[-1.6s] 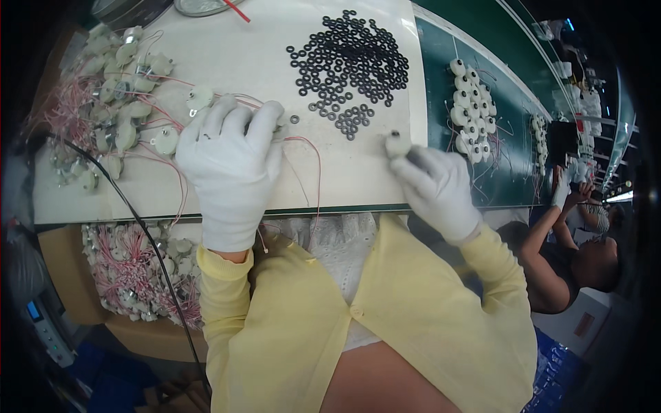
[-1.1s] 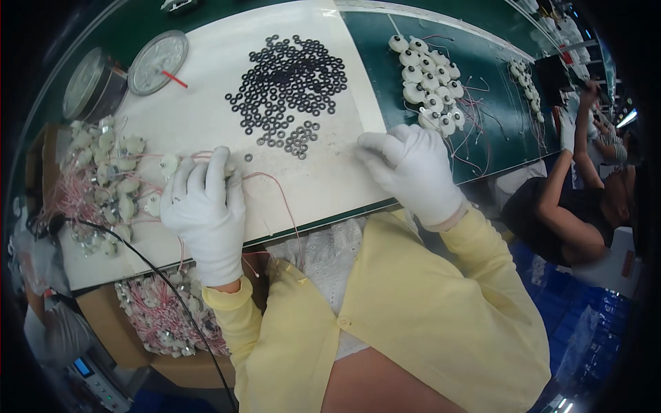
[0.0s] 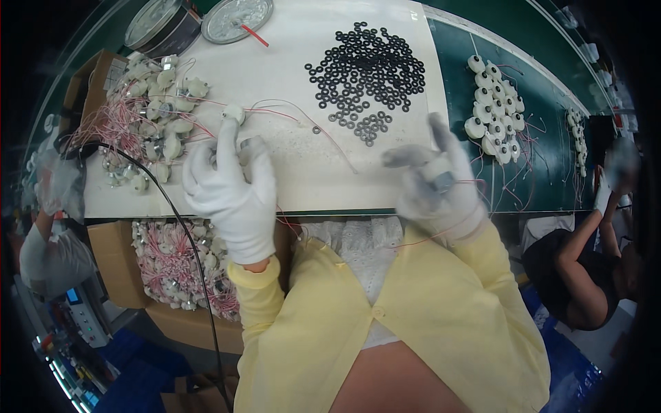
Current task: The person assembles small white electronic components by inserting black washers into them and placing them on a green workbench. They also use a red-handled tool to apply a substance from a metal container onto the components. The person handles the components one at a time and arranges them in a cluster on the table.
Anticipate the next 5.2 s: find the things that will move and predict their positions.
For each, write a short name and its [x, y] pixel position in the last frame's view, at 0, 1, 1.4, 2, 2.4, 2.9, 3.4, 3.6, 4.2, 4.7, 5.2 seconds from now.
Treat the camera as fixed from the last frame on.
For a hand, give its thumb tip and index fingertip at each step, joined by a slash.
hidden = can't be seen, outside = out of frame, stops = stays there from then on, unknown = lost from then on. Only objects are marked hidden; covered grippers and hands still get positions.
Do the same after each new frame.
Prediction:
white round component with pink wires: [439, 173] [439, 141] [434, 140] [412, 128] [408, 141] [442, 160] [519, 182] [449, 178] [404, 163] [407, 170] [457, 150]
white round component with pink wires: [246, 151] [272, 141] [272, 141] [275, 139] [274, 139] [271, 142] [267, 146] [265, 145] [275, 139] stops
small black washer: hidden hidden hidden hidden hidden [384, 159] [384, 159] [384, 159] [384, 159] [414, 149] [449, 137]
left hand: [258, 145]/[243, 125] [290, 162]/[276, 131] [292, 165]/[277, 132] [292, 160]/[277, 131] [292, 162]/[278, 133] [283, 161]/[273, 133] [270, 158]/[258, 136] [271, 157]/[260, 133] [290, 160]/[277, 131] [292, 162]/[278, 134] [283, 160]/[273, 132]
right hand: [437, 117]/[381, 159] [432, 146]/[424, 129] [442, 158]/[434, 127] [415, 138]/[402, 119] [418, 146]/[404, 131] [452, 148]/[435, 138] [533, 173]/[519, 167] [458, 182]/[450, 156] [406, 168]/[398, 150] [409, 176]/[404, 156] [479, 132]/[433, 130]

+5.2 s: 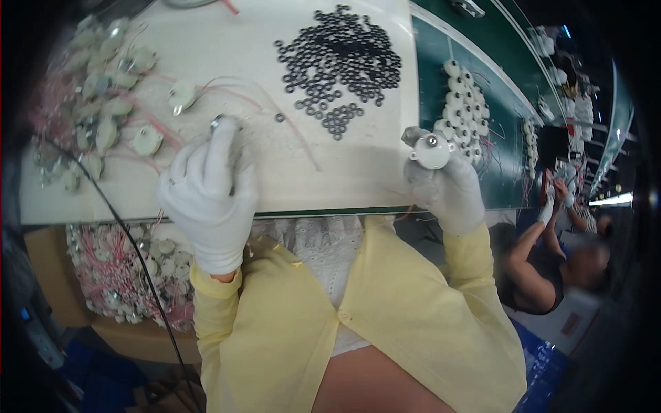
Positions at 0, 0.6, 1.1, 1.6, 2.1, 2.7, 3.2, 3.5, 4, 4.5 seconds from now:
white round component with pink wires: [432, 152] [497, 156] [479, 124] hidden hidden hidden hidden hidden hidden [483, 110]
white round component with pink wires: [224, 127] [208, 138] [207, 138] [226, 127] [234, 127] [237, 126] [236, 126] [235, 128] [233, 128] [221, 138]
small black washer: [432, 140] hidden hidden hidden hidden hidden hidden hidden hidden [487, 106]
red-handled brush: [227, 4] [227, 4] [227, 4] [227, 4] outside outside outside outside outside [517, 74]
left hand: [235, 152]/[228, 118] [208, 154]/[200, 128] [211, 153]/[201, 126] [239, 151]/[229, 120] [251, 147]/[238, 121] [254, 156]/[239, 122] [253, 155]/[238, 123] [252, 156]/[238, 124] [248, 158]/[237, 123] [221, 155]/[214, 127]
right hand: [458, 137]/[408, 129] [503, 145]/[484, 144] [481, 137]/[486, 120] [330, 37]/outside outside outside outside outside outside [538, 69]/[517, 63]

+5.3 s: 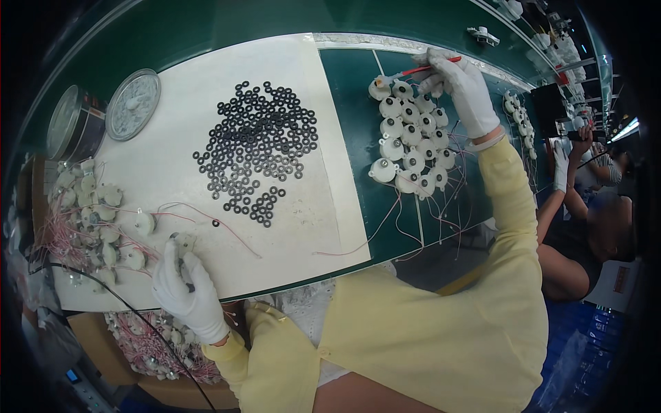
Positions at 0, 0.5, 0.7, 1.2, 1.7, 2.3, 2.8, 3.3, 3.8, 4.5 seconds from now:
red-handled brush: [417, 70] [418, 73] [433, 74] [437, 83] [444, 86] [434, 97] [461, 98] [464, 102] [446, 108] [464, 97]
right hand: [433, 55]/[414, 60] [434, 61]/[417, 62] [447, 64]/[430, 64] [452, 72]/[433, 73] [460, 76]/[441, 75] [449, 84]/[431, 83] [475, 90]/[456, 88] [477, 94]/[459, 92] [459, 95]/[440, 95] [476, 86]/[458, 84]

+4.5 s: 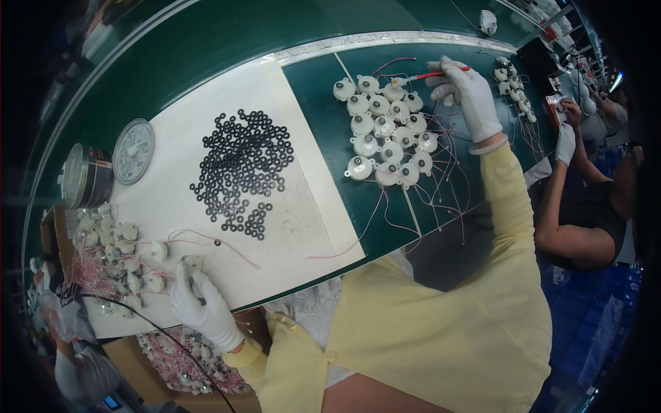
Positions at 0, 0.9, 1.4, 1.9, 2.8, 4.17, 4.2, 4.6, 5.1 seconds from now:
red-handled brush: [431, 74] [444, 94] [454, 91] [457, 96] [462, 98] [454, 86] [451, 85] [446, 102] [434, 120]
right hand: [445, 60]/[429, 63] [460, 81]/[444, 84] [472, 80]/[453, 81] [473, 85]/[457, 85] [478, 87]/[461, 86] [479, 82]/[461, 77] [475, 81]/[457, 77] [464, 104]/[448, 94] [446, 131]/[431, 119]

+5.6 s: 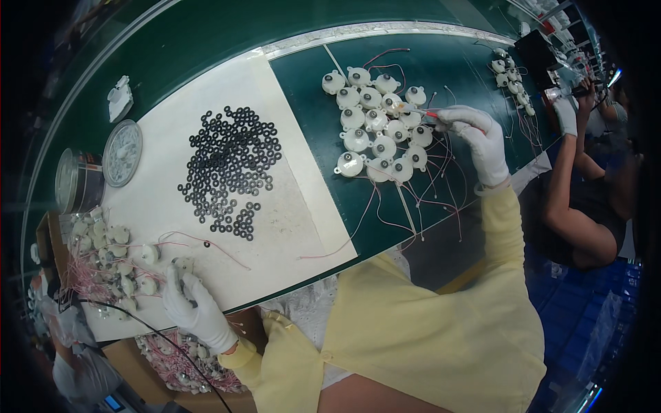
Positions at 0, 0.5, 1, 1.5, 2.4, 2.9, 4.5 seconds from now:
red-handled brush: [434, 115] [428, 111] [441, 119] [448, 123] [411, 126] [410, 122] [396, 123]
right hand: [455, 128]/[440, 115] [446, 122]/[429, 110] [462, 129]/[446, 117] [468, 135]/[452, 123] [427, 135]/[413, 127] [430, 131]/[413, 123] [416, 129]/[395, 117]

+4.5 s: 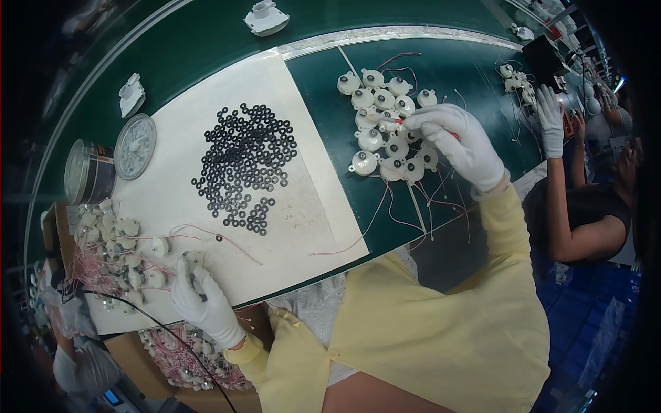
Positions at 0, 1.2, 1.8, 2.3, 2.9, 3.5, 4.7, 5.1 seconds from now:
red-handled brush: [409, 124] [415, 136] [422, 140] [431, 148] [435, 164] [438, 162] [447, 146] [444, 139]
right hand: [428, 131]/[408, 119] [438, 144]/[419, 133] [443, 150]/[425, 140] [453, 162]/[435, 151] [455, 175]/[439, 165] [458, 174]/[442, 163] [468, 162]/[452, 154] [465, 151]/[452, 150]

